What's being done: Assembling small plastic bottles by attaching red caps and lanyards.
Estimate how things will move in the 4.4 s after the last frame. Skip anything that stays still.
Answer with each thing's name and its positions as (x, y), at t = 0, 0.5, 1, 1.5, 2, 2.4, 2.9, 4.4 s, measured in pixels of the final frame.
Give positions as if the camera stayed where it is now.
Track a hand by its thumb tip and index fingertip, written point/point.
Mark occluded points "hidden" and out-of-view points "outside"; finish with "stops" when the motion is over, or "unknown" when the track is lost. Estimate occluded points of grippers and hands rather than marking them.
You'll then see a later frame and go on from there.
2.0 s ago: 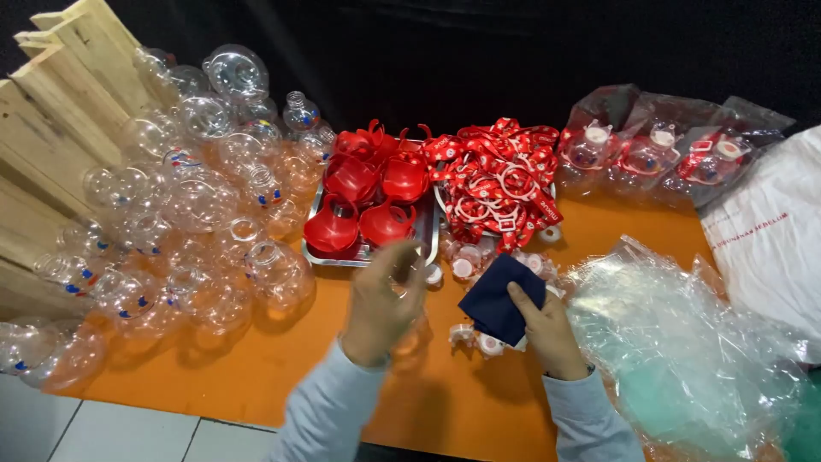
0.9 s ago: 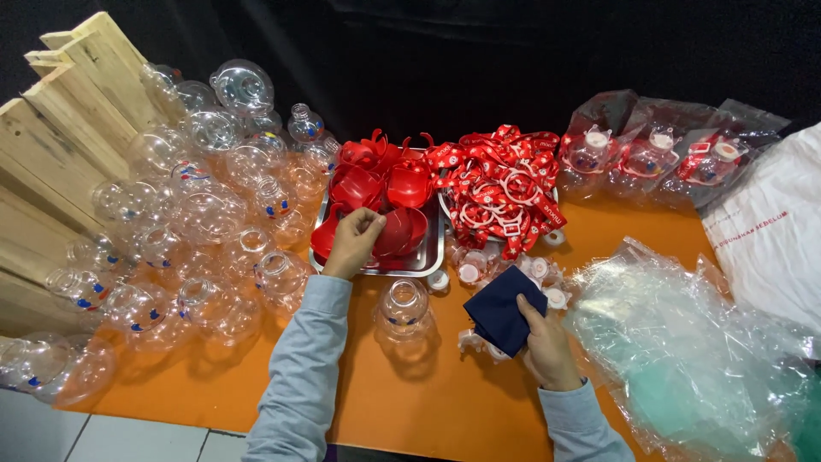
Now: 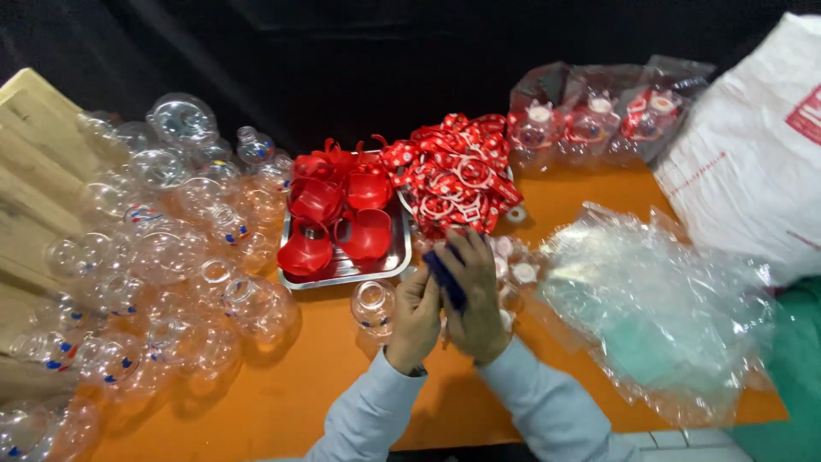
navy blue cloth: (444, 276) (477, 280) (505, 265) (490, 296) (486, 285) (470, 284) (463, 315) (469, 289)
red dome-shaped plastic cap: (402, 249) (466, 295) (489, 305) (469, 276) (478, 309) (468, 311) (468, 291) (461, 308)
left hand: (433, 274)/(451, 275) (454, 285)/(474, 290) (463, 294)/(480, 305) (467, 278)/(463, 248) (456, 268)/(486, 270) (454, 264)/(476, 262) (446, 269)/(478, 267) (450, 275)/(475, 267)
right hand: (442, 284)/(437, 245) (478, 287)/(463, 253) (504, 276)/(486, 268) (490, 309)/(477, 316) (482, 285)/(493, 281) (471, 287)/(465, 273) (456, 322)/(448, 314) (478, 299)/(475, 287)

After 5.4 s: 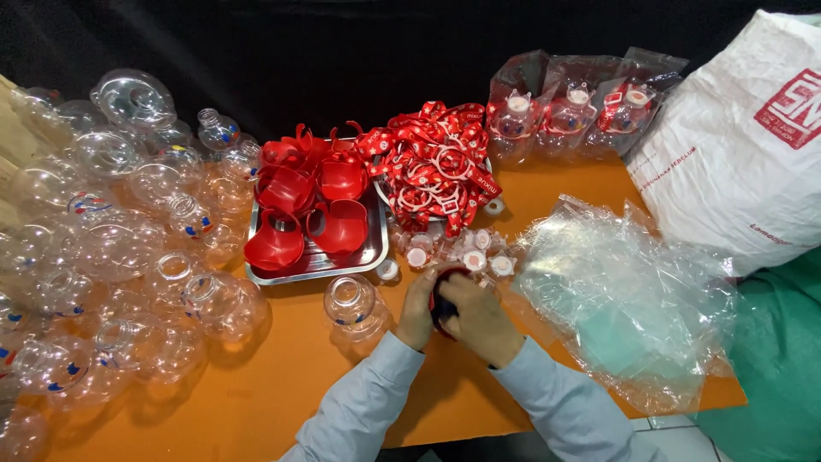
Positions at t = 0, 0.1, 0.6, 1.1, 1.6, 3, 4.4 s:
navy blue cloth: (443, 303) (445, 285) (439, 325) (442, 317) (453, 294) (453, 248) (506, 220)
red dome-shaped plastic cap: (448, 293) (445, 307) (445, 288) (448, 289) (443, 295) hidden (475, 239)
left hand: (433, 266)/(459, 262) (426, 266)/(450, 263) (430, 268)/(458, 261) (435, 267)/(458, 263) (425, 266)/(444, 256) (432, 254)/(448, 244) (453, 237)/(465, 229)
right hand: (440, 318)/(438, 303) (445, 289)/(446, 280) (442, 326)/(445, 329) (438, 322)/(444, 318) (463, 306)/(462, 297) (451, 280)/(445, 229) (503, 241)/(492, 211)

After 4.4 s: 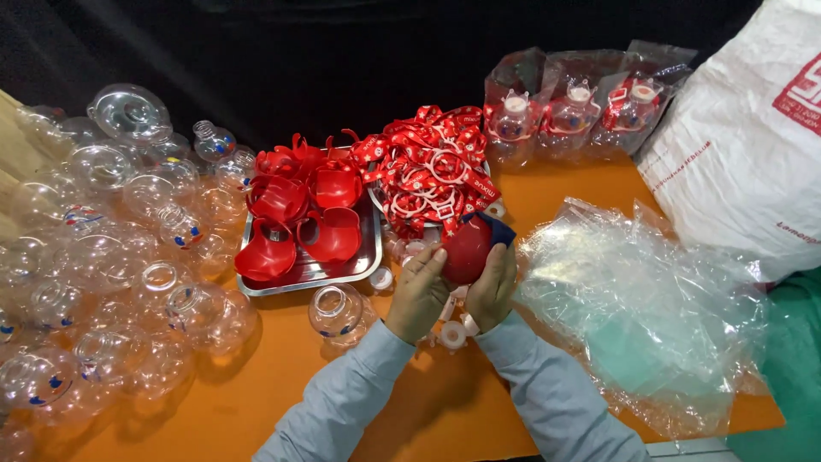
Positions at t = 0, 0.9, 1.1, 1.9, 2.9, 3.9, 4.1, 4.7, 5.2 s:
navy blue cloth: (498, 231) (527, 226) (451, 241) (493, 235) (449, 248) (462, 240) (426, 251) (461, 241) (462, 244)
red dome-shaped plastic cap: (466, 252) (451, 251) (431, 241) (444, 258) (433, 262) (448, 259) (445, 257) (436, 249) (437, 247)
left hand: (442, 250)/(455, 242) (429, 236)/(450, 226) (425, 240)/(442, 229) (408, 244)/(422, 232) (413, 250)/(425, 241) (415, 256)/(470, 260) (385, 237)/(439, 234) (430, 241)/(436, 228) (418, 238)/(429, 233)
right hand: (494, 254)/(483, 222) (530, 243)/(539, 221) (444, 269)/(439, 232) (519, 232)/(488, 233) (458, 270)/(446, 232) (473, 258)/(463, 221) (423, 284)/(412, 247) (462, 267)/(455, 226) (464, 271)/(460, 228)

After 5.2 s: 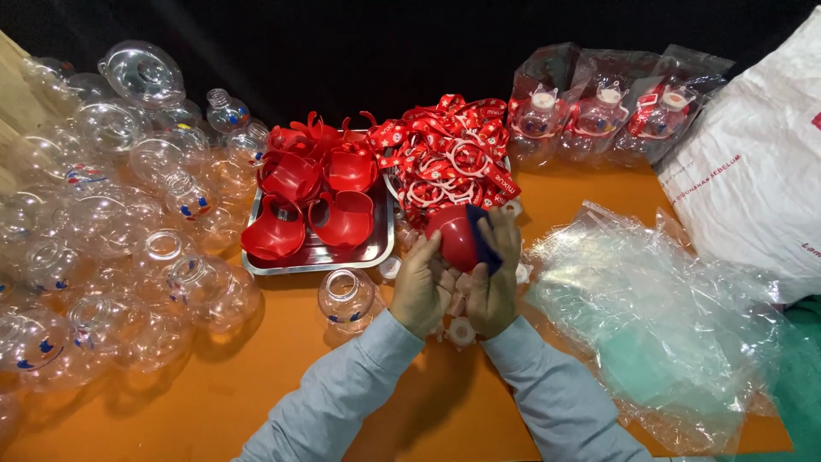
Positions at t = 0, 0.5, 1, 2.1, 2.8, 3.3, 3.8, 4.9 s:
navy blue cloth: (482, 236) (457, 243) (463, 237) (493, 232) (487, 237) (500, 222) (494, 236) (484, 268)
red dome-shaped plastic cap: (455, 237) hidden hidden (462, 245) (450, 243) (452, 233) (453, 250) (462, 289)
left hand: (436, 227)/(448, 223) (427, 236)/(466, 228) (452, 243)/(479, 243) (430, 236)/(449, 227) (415, 231)/(430, 223) (408, 226)/(426, 214) (404, 211)/(443, 213) (453, 242)/(478, 249)
right hand: (483, 265)/(481, 220) (447, 279)/(439, 233) (461, 275)/(453, 231) (506, 262)/(503, 219) (491, 270)/(490, 230) (515, 243)/(522, 211) (509, 241)/(478, 249) (478, 262)/(488, 261)

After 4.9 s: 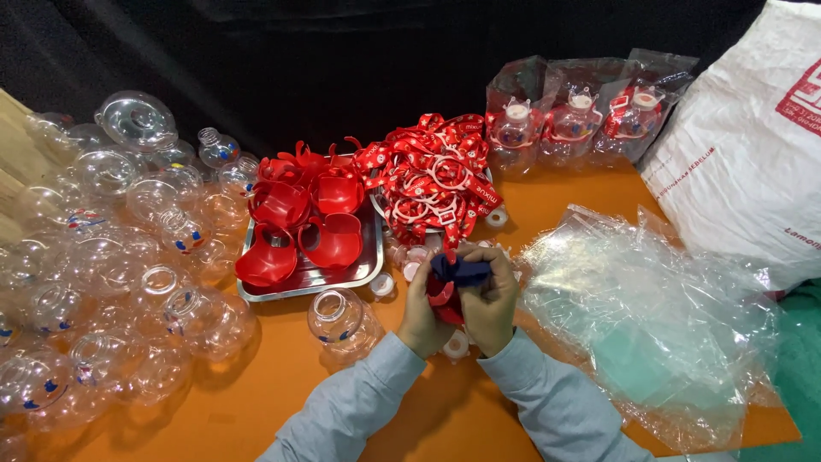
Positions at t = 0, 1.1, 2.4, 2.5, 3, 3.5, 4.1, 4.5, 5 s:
navy blue cloth: (462, 271) (449, 277) (444, 299) (449, 300) (444, 286) (442, 282) (443, 278) (443, 297) (446, 298)
left hand: (432, 249)/(458, 254) (436, 256)/(457, 260) (434, 249)/(448, 262) (432, 252)/(449, 263) (439, 255)/(456, 265) (434, 251)/(460, 277) stops
right hand: (456, 265)/(465, 264) (454, 273)/(448, 258) (427, 303)/(422, 289) (438, 300)/(430, 285) (445, 291)/(447, 283) (438, 293)/(436, 279) (442, 280)/(441, 272) (431, 316)/(426, 302) (453, 300)/(440, 290)

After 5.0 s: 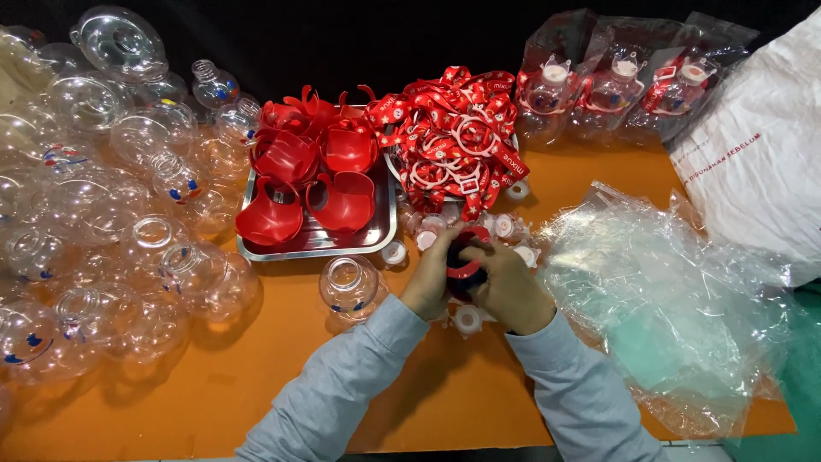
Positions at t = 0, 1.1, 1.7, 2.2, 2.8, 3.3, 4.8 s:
navy blue cloth: (463, 269) (470, 255) (464, 274) (472, 279) (472, 256) (470, 260) (482, 255)
red dome-shaped plastic cap: (466, 257) (464, 268) (462, 256) (464, 258) (464, 274) (468, 267) (477, 266)
left hand: (460, 222)/(478, 245) (469, 220)/(481, 236) (462, 221)/(477, 236) (463, 217)/(480, 235) (464, 223)/(487, 244) (464, 223)/(480, 240) (480, 221)/(497, 232)
right hand: (470, 272)/(457, 261) (466, 240)/(469, 235) (452, 284)/(448, 263) (442, 278)/(450, 254) (463, 252)/(469, 241) (469, 267)/(473, 256) (472, 253)/(474, 240)

